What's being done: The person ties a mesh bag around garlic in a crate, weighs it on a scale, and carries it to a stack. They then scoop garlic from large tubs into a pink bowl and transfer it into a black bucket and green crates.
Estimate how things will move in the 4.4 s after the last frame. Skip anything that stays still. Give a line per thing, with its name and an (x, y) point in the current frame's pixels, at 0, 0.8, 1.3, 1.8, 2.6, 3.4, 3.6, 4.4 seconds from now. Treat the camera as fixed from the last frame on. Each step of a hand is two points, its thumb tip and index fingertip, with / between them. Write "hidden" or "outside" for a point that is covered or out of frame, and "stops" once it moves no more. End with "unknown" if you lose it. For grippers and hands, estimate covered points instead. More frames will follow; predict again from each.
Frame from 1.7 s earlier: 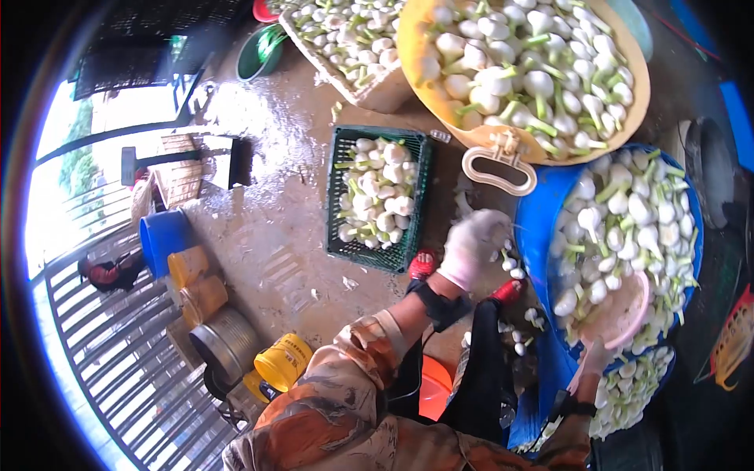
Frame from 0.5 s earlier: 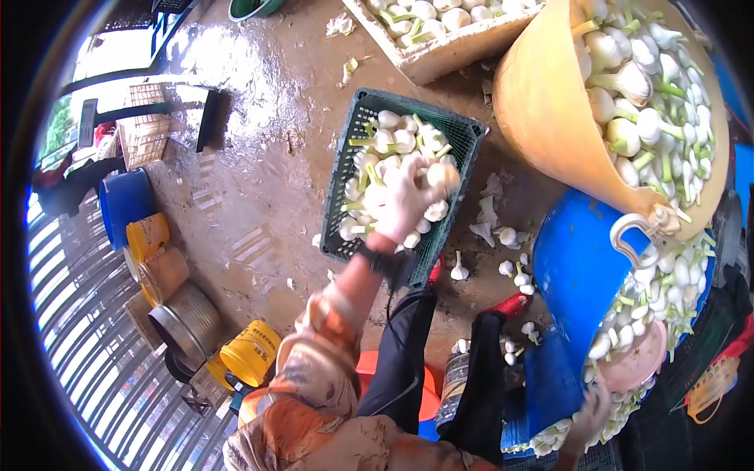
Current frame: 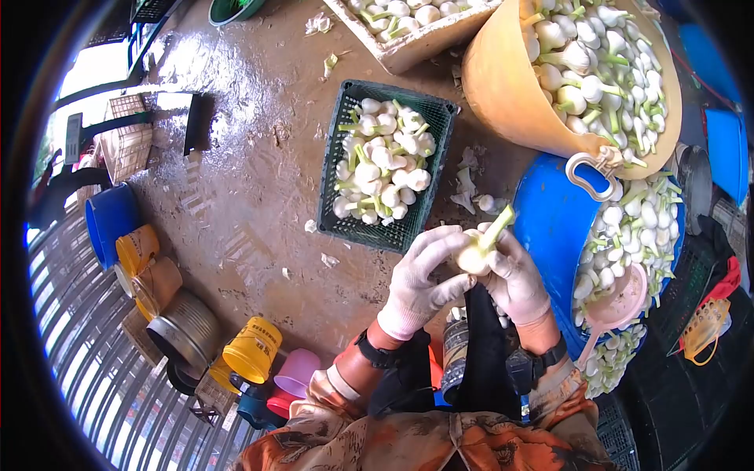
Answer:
large garlic bulb with green stem: (477, 257) (550, 280) (574, 293) (553, 288) hidden hidden hidden hidden
left hand: (473, 280)/(457, 232) (513, 294)/(501, 267) (528, 327)/(521, 302) (483, 312)/(479, 288) (487, 265)/(482, 245) (410, 163)/(410, 160) (415, 159)/(409, 156) (610, 282)/(623, 247)
right hand: (499, 254)/(479, 227) (567, 294)/(570, 267) (577, 310)/(586, 280) (573, 297)/(563, 265) (601, 312)/(591, 313) (590, 311)/(585, 311) (594, 311)/(588, 312) (599, 313)/(593, 315)

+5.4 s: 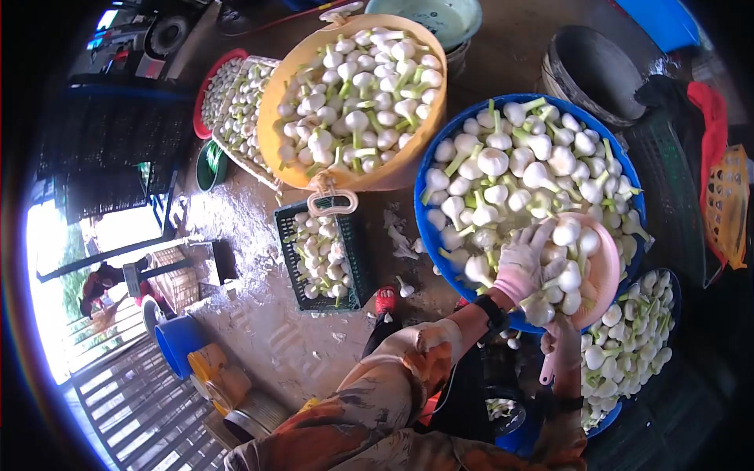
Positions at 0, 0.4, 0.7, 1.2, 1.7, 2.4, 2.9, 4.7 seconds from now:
pink plastic colander with handle: (580, 268) (435, 288) (316, 251) (308, 286) (428, 466) outside outside outside
left hand: (564, 263)/(548, 221) (396, 298)/(370, 258) (303, 297)/(294, 282) (280, 345)/(283, 341) (295, 339)/(301, 332) (483, 467)/(486, 459) (479, 455)/(479, 448) unknown
right hand: (557, 315)/(549, 322) (435, 340)/(434, 349) (337, 287)/(353, 272) (329, 317)/(341, 310) (414, 463)/(419, 454) outside outside outside

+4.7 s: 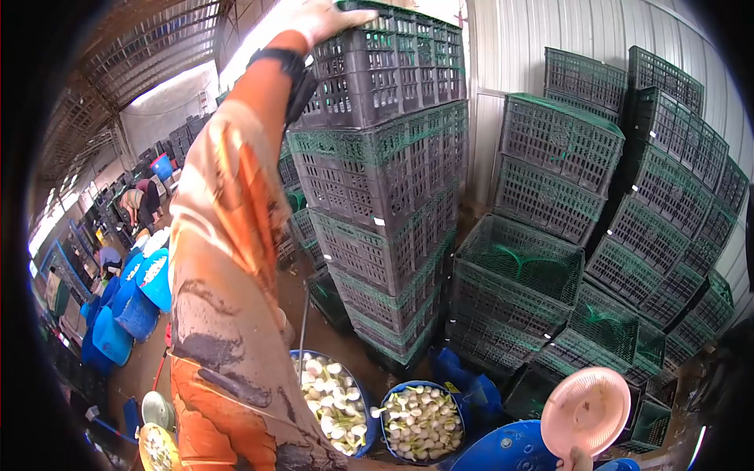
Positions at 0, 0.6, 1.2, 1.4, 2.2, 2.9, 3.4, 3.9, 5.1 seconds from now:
pink plastic colander with handle: (586, 413) (559, 405) outside outside outside (436, 431) (436, 432) (423, 432) (427, 427)
dark green plastic crate with mesh bag: (377, 68) (199, 332) outside outside outside outside stops
left hand: (364, 15)/outside outside unknown
right hand: (574, 448)/(566, 449) (552, 441)/(543, 446) outside outside outside (444, 444)/(449, 445) (444, 444)/(449, 446) (430, 445)/(434, 449) (426, 436)/(433, 437)

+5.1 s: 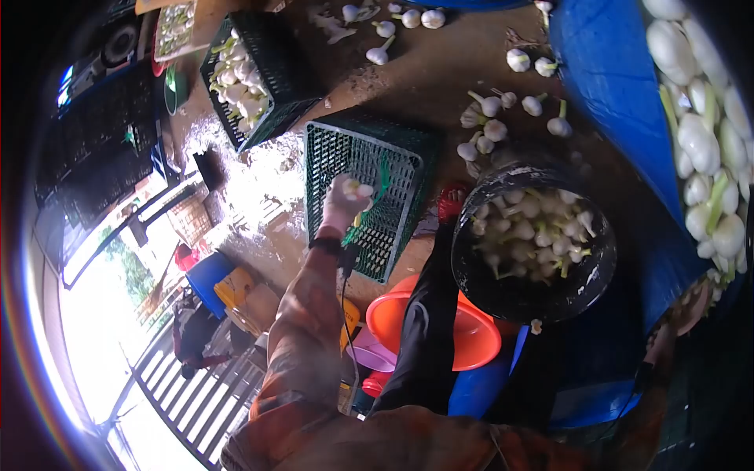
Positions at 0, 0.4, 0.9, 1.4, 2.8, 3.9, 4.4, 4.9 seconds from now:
pink plastic colander with handle: (690, 306) (693, 304) (688, 303) hidden (697, 326) (451, 295) (347, 181) (426, 168)
handful of small garlic bulbs: (357, 192) (380, 181) (380, 181) (380, 181) (380, 181) (380, 181) hidden hidden
left hand: (368, 201)/(349, 177) (475, 245)/(477, 229) (571, 273)/(574, 256) (445, 252)/(450, 233) (397, 264)/(387, 239) (349, 321)/(343, 310) (345, 254)/(349, 252) (382, 307)/(384, 295)
right hand: (677, 304)/(671, 306) (667, 326)/(661, 330) (671, 310)/(667, 313) (672, 298)/(669, 299) (681, 353)/(674, 345) (469, 372)/(466, 338) (374, 209)/(387, 175) (439, 239)/(440, 244)

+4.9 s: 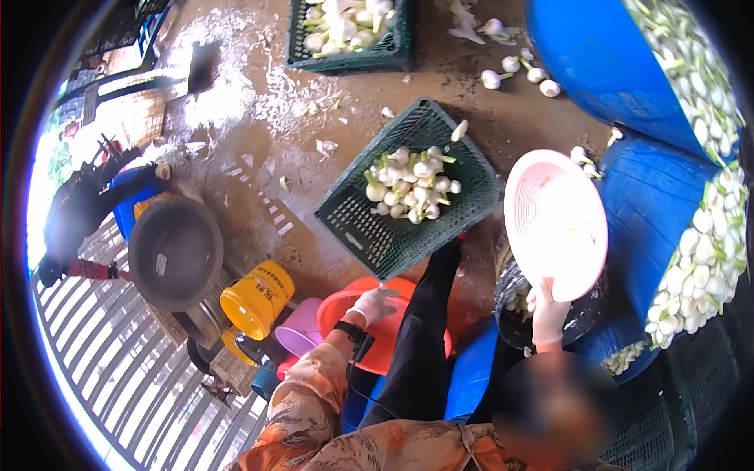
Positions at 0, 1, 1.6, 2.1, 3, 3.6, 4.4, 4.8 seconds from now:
pink plastic colander with handle: (555, 225) (604, 396) (613, 369) (614, 395) (534, 264) (503, 209) (585, 255) (704, 349)
dark green plastic crate with mesh bag: (409, 190) (409, 190) (409, 190) (409, 190) (409, 190) (406, 195) (371, 138) (371, 138)
left hand: (392, 309)/(394, 296) (501, 323)/(499, 322) (550, 340)/(544, 336) (569, 336)/(562, 334) (378, 274)/(383, 276) (357, 236)/(358, 242) (346, 212)/(353, 195) (370, 262)/(383, 253)
right hand: (541, 278)/(539, 281) (585, 411)/(589, 406) (604, 367)/(600, 369) (600, 411)/(597, 410) (548, 318)/(553, 307) (521, 254)/(517, 255) (585, 324)/(578, 323) (666, 414)/(655, 422)

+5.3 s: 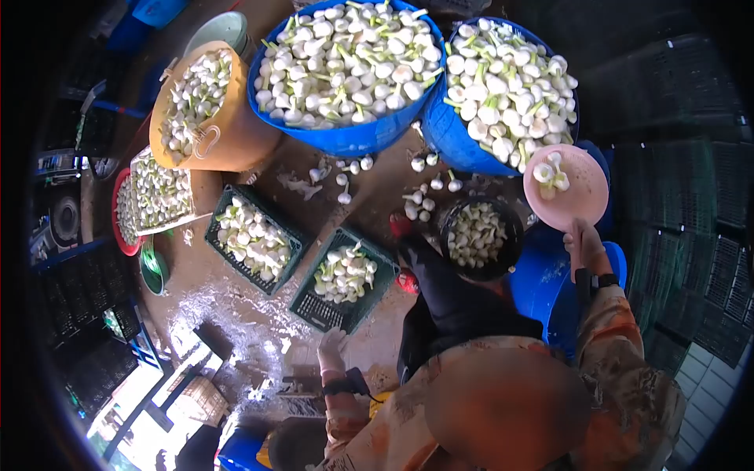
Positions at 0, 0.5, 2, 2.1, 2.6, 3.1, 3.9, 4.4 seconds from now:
pink plastic colander with handle: (565, 187) (600, 216) (394, 59) (397, 65) (376, 55) (383, 34) (320, 252) (318, 271)
left hand: (335, 334)/(338, 329) (334, 309)/(334, 303) (338, 90)/(331, 105) (341, 89)/(328, 108) (354, 67)/(349, 77) (365, 37)/(347, 39) (303, 290)/(293, 287) (337, 309)/(338, 307)
right hand: (575, 215)/(571, 223) (599, 242)/(594, 246) (408, 77)/(413, 76) (408, 85)/(413, 85) (387, 68)/(390, 70) (410, 51)/(412, 56) (345, 253)/(345, 248) (338, 270)/(318, 256)

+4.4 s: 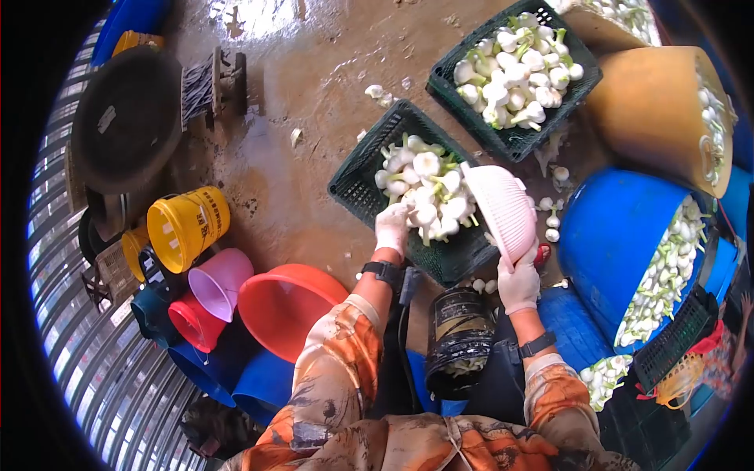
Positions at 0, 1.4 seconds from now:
pink plastic colander with handle: (502, 212) (643, 331)
left hand: (410, 209)/(411, 207) (409, 195)/(406, 192)
right hand: (508, 260)/(539, 237) (635, 348)/(626, 349)

